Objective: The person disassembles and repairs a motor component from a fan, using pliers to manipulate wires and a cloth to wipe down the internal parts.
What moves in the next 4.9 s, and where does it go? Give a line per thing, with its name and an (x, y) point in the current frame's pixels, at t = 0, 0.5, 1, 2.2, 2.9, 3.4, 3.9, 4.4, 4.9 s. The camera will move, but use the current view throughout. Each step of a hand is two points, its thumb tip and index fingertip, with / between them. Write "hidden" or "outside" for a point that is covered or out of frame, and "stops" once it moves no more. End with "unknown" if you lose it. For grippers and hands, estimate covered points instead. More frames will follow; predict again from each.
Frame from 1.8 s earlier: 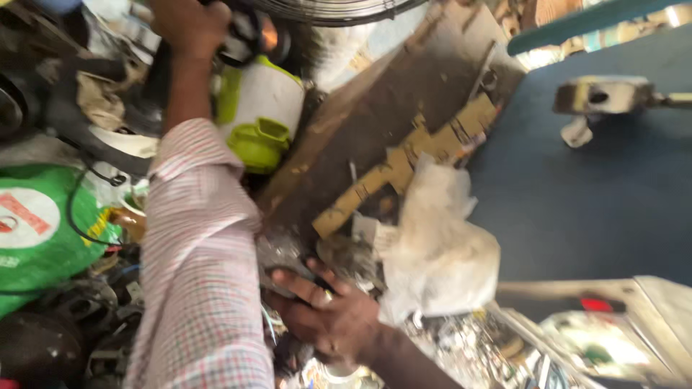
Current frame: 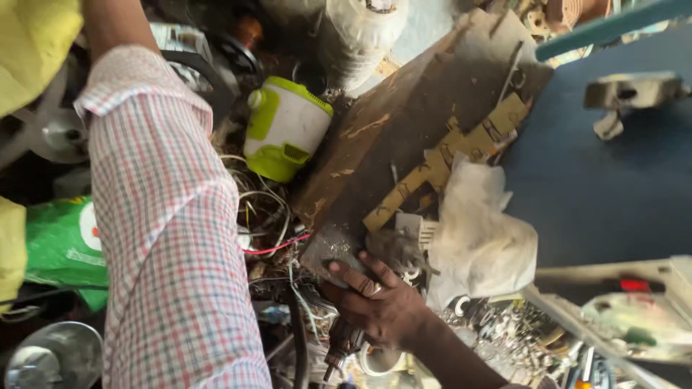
lime green and white mixer base: (287, 128) (287, 128) (287, 128) (296, 9) (281, 112) (268, 101) (251, 105) stops
motor rotor with shaft: (344, 337) (333, 367) (342, 297) (337, 276) (352, 275) (346, 278) (335, 285) (332, 296) hidden
translucent plastic jar of metal parts: (360, 38) (360, 38) (360, 38) (360, 38) (360, 38) (360, 38) (360, 38) outside outside
right hand: (361, 341)/(342, 313) (353, 364)/(325, 338) (363, 292)/(336, 270) (353, 264)/(336, 242) (364, 284)/(352, 241) (364, 287)/(350, 241) (360, 280)/(336, 247) (353, 293)/(333, 268) (330, 297)/(297, 274)

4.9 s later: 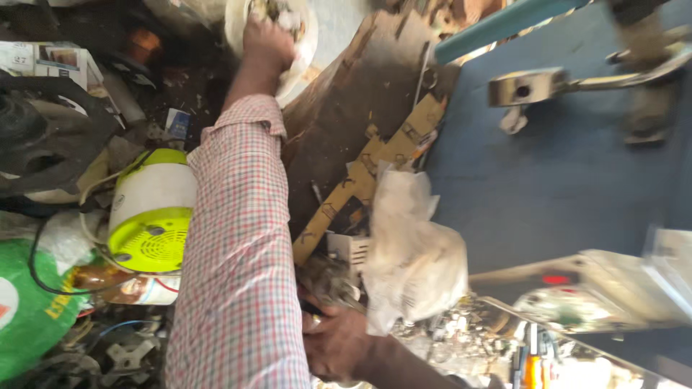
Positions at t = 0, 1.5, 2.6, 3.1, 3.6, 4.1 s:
motor rotor with shaft: hidden hidden (302, 346) (302, 313) (331, 344) (361, 376)
translucent plastic jar of metal parts: (272, 38) outside (219, 31) (258, 6) stops
left hand: (288, 47)/(282, 39) outside (257, 60)/(255, 41) (268, 57)/outside outside outside
right hand: (310, 361)/(267, 347) (292, 331)/(276, 327) (323, 340)/(276, 320) (326, 311)/(280, 284) (315, 309)/(276, 278) (343, 383)/(357, 360)

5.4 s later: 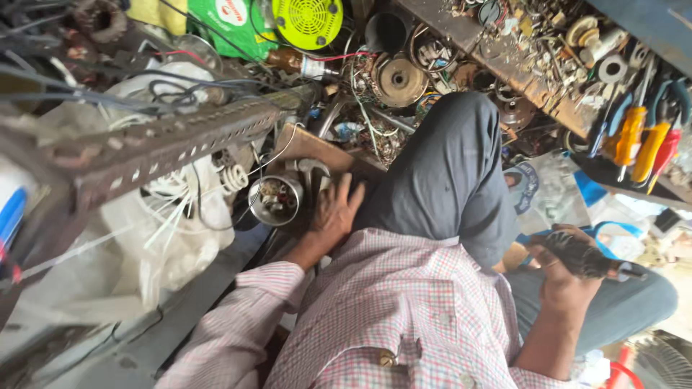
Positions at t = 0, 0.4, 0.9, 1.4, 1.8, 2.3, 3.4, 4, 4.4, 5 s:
motor rotor with shaft: (582, 257) (580, 278) (583, 276) (581, 268) (580, 264) (572, 262) (568, 249) (485, 216) (503, 216) (422, 159)
small steel cup of hardware: (276, 199) (276, 199) (276, 199) (254, 208) (301, 180) (371, 42) hidden hidden hidden hidden
left hand: (355, 206)/(362, 177) (334, 193)/(336, 166) (357, 188)/(348, 166) (258, 227)/(288, 182) (288, 208)/(301, 147) (388, 77)/(360, 27) (373, 154)/(368, 137) (373, 169)/(358, 162) (389, 178)/(379, 164) (414, 189)/(393, 192)
right hand: (537, 250)/(559, 229) (545, 266)/(558, 251) (557, 267)/(561, 252) (556, 258)/(557, 247) (555, 254)/(553, 245) (554, 253)/(550, 242) (541, 251)/(547, 233) (455, 235)/(458, 206) (468, 237)/(474, 204) (404, 169)/(409, 163)

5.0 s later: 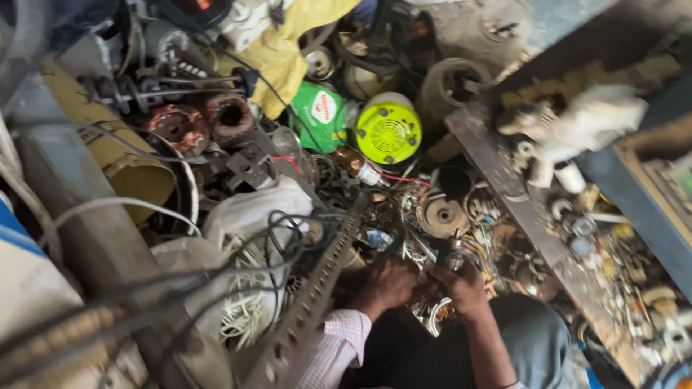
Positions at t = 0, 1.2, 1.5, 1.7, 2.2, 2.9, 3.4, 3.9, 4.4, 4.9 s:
motor rotor with shaft: (452, 263) (447, 246) (461, 276) (503, 299) (556, 359) (584, 388) outside outside outside outside
left hand: (432, 285)/(406, 280) (413, 276)/(407, 274) (397, 252)/(397, 244) (365, 233)/(359, 225) (368, 210)/(354, 201) (360, 205)/(345, 195) (368, 201)/(355, 188) (371, 200)/(355, 189) (409, 198)/(405, 182) (601, 312)/(649, 379)
right hand: (434, 269)/(436, 261) (443, 252)/(436, 242) (472, 273)/(450, 256) (522, 310)/(491, 276) (547, 365)/(557, 340) (581, 386)/(577, 369) outside outside outside outside

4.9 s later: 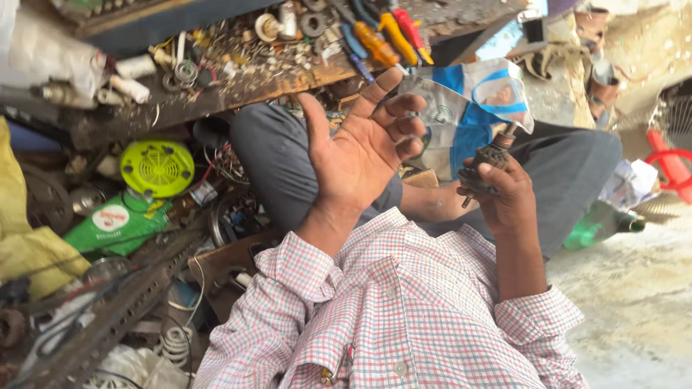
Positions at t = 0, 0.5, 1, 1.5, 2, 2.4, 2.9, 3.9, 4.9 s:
motor rotor with shaft: (487, 168) (445, 172) (388, 151) (371, 138) (374, 136) (374, 134) (370, 132) (191, 30) (238, 38)
blue and white shopping bag: (470, 113) (470, 113) (470, 113) (456, 108) (446, 98) (445, 100) (447, 87) (447, 98) (438, 121)
left hand: (300, 101)/(396, 81) (453, 176)/(448, 155) (380, 136)/(387, 131) (364, 120)/(373, 116) (370, 115)/(377, 111) (371, 114)/(385, 117) (368, 113)/(379, 111) (214, 25)/(185, 30) (392, 144)/(394, 132)
right hand: (485, 168)/(482, 154) (435, 190)/(446, 159) (468, 143)/(483, 119) (450, 121)/(454, 115) (420, 150)/(433, 158) (416, 163)/(415, 150) (432, 132)/(433, 120) (424, 149)/(430, 137) (421, 147)/(417, 146)

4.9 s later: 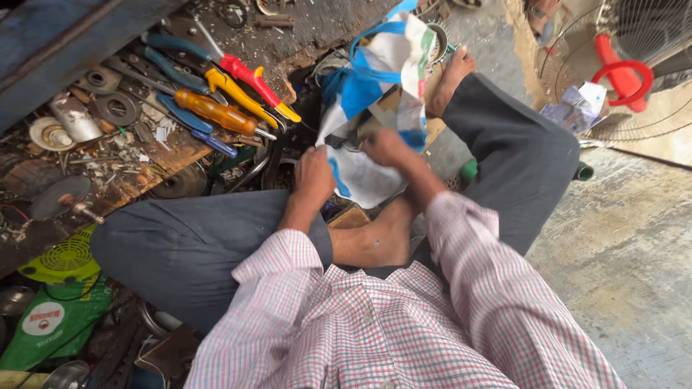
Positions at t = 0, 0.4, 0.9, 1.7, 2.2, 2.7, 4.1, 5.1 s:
blue and white shopping bag: (373, 113) (383, 118) (379, 122) (368, 118) (381, 129) (387, 112) (400, 143) (400, 143)
motor stator with wires: hidden hidden hidden hidden hidden hidden (354, 181) (303, 358)
left hand: (325, 167)/(324, 151) (323, 171)/(313, 133) (327, 167)/(311, 131) (327, 165)/(310, 152) (335, 128)/(340, 122) (331, 114)/(330, 74) (333, 239)/(307, 185) (310, 383)/outside
right hand: (363, 149)/(361, 146) (382, 107)/(390, 96) (380, 125)/(389, 111) (381, 121)/(380, 113) (374, 122)/(375, 114) (364, 93)/(367, 87) (375, 169)/(371, 169) (382, 328)/(313, 278)

